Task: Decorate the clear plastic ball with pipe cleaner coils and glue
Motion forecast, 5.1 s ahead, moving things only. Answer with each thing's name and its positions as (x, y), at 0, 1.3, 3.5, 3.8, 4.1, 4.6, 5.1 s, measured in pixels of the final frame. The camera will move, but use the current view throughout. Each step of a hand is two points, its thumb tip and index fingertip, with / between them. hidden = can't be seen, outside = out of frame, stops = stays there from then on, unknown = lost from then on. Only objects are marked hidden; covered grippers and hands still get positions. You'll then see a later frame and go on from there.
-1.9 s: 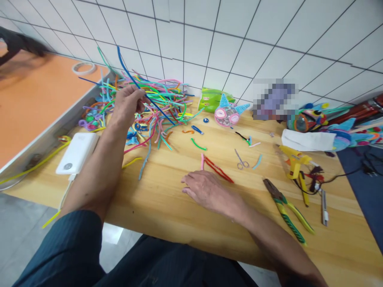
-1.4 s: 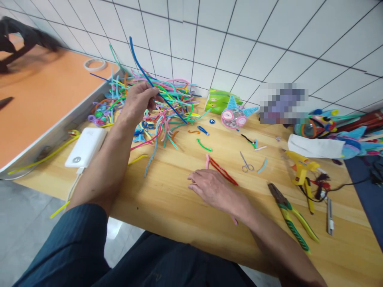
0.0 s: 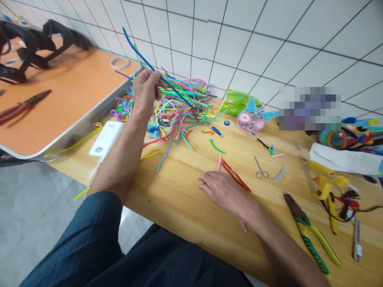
long dark blue pipe cleaner: (157, 73) (165, 90) stops
short red pipe cleaner: hidden hidden (210, 147) (204, 158) (200, 161) stops
left hand: (161, 65)/(157, 81) (191, 119)/(197, 109) unknown
right hand: (200, 185)/(200, 185) (208, 142)/(207, 139) (218, 162)/(219, 171) (212, 169)/(213, 176) (206, 170)/(210, 170) (204, 159)/(206, 161) (181, 95)/(177, 96)

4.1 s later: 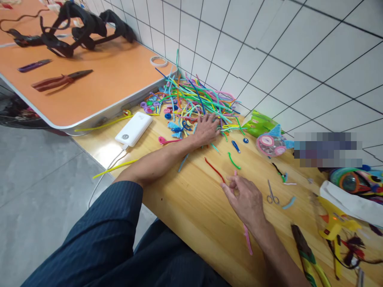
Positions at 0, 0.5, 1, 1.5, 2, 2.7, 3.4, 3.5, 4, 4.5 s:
short red pipe cleaner: hidden hidden hidden hidden (242, 121) (242, 199) stops
dark pink pipe cleaner: (174, 141) (174, 141) (174, 141) (174, 141) (174, 141) (174, 141) (180, 136) (181, 136) (186, 132) (190, 140)
left hand: (219, 130)/(219, 122) (221, 131)/(220, 125) (220, 133)/(216, 119) (221, 133)/(216, 119) (219, 127)/(215, 116) (206, 97)/(203, 102) (194, 132)/(193, 132) (193, 131)/(192, 133) (195, 112)/(191, 116) (201, 121)/(197, 122)
right hand: (223, 182)/(227, 183) (224, 171)/(225, 173) (210, 105)/(206, 104) (211, 89)/(214, 97) (256, 123)/(257, 134) (264, 209)/(261, 208) (258, 211)/(256, 211) stops

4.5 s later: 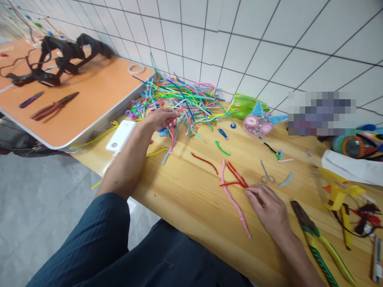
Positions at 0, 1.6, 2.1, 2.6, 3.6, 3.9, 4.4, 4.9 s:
dark pink pipe cleaner: (173, 136) (180, 141) stops
left hand: (181, 116)/(177, 118) (186, 120)/(181, 123) (185, 116)/(183, 118) (187, 110)/(184, 114) unknown

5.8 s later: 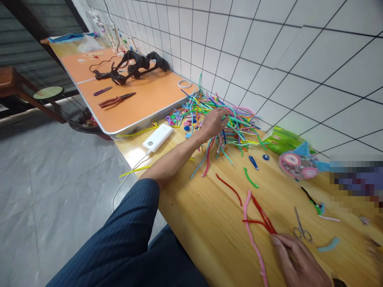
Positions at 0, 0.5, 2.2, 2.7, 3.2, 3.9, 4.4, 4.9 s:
left hand: (226, 116)/(228, 116) (201, 118)/(197, 115) (195, 92)/(191, 97) (189, 80)/(183, 91) (192, 83)/(185, 89) (197, 102)/(199, 100) (198, 97)/(194, 97) (198, 95)/(194, 98)

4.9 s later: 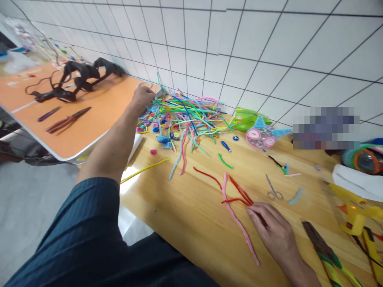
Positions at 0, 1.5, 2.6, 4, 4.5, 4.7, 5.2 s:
left hand: (157, 95)/(154, 99) (196, 117)/(199, 118) (198, 121)/(205, 110) (201, 122)/(205, 116) (200, 119)/(204, 117) (199, 118)/(203, 117) (197, 118)/(202, 117)
right hand: (251, 210)/(247, 212) (251, 209)/(248, 209) (251, 206)/(249, 208) (214, 112)/(211, 112) (212, 119)/(211, 118) (210, 121)/(209, 121) (218, 121)/(217, 124)

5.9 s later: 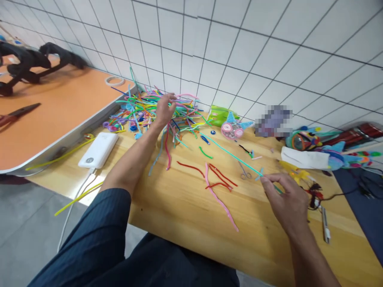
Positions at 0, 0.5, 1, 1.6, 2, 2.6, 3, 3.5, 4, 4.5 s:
long mint green pipe cleaner: (241, 160) (259, 187) (294, 193) (288, 181) (283, 174) (284, 183) (287, 183) (262, 167) (260, 191) (263, 191)
left hand: (173, 102)/(177, 98) (223, 170)/(220, 169) (245, 176)/(240, 179) (237, 155)/(235, 158) (232, 162)/(230, 165) (234, 159)/(232, 164) (232, 160)/(231, 162) (237, 157)/(236, 159) (250, 153)/(243, 155) (252, 154)/(242, 155)
right hand: (263, 177)/(263, 183) (279, 203)/(279, 205) (252, 179)/(247, 175) (247, 158)/(243, 158) (242, 162)/(238, 161) (243, 162)/(240, 163) (242, 161)/(238, 165) (246, 158)/(244, 160) (248, 154)/(247, 157) (248, 156)/(248, 161)

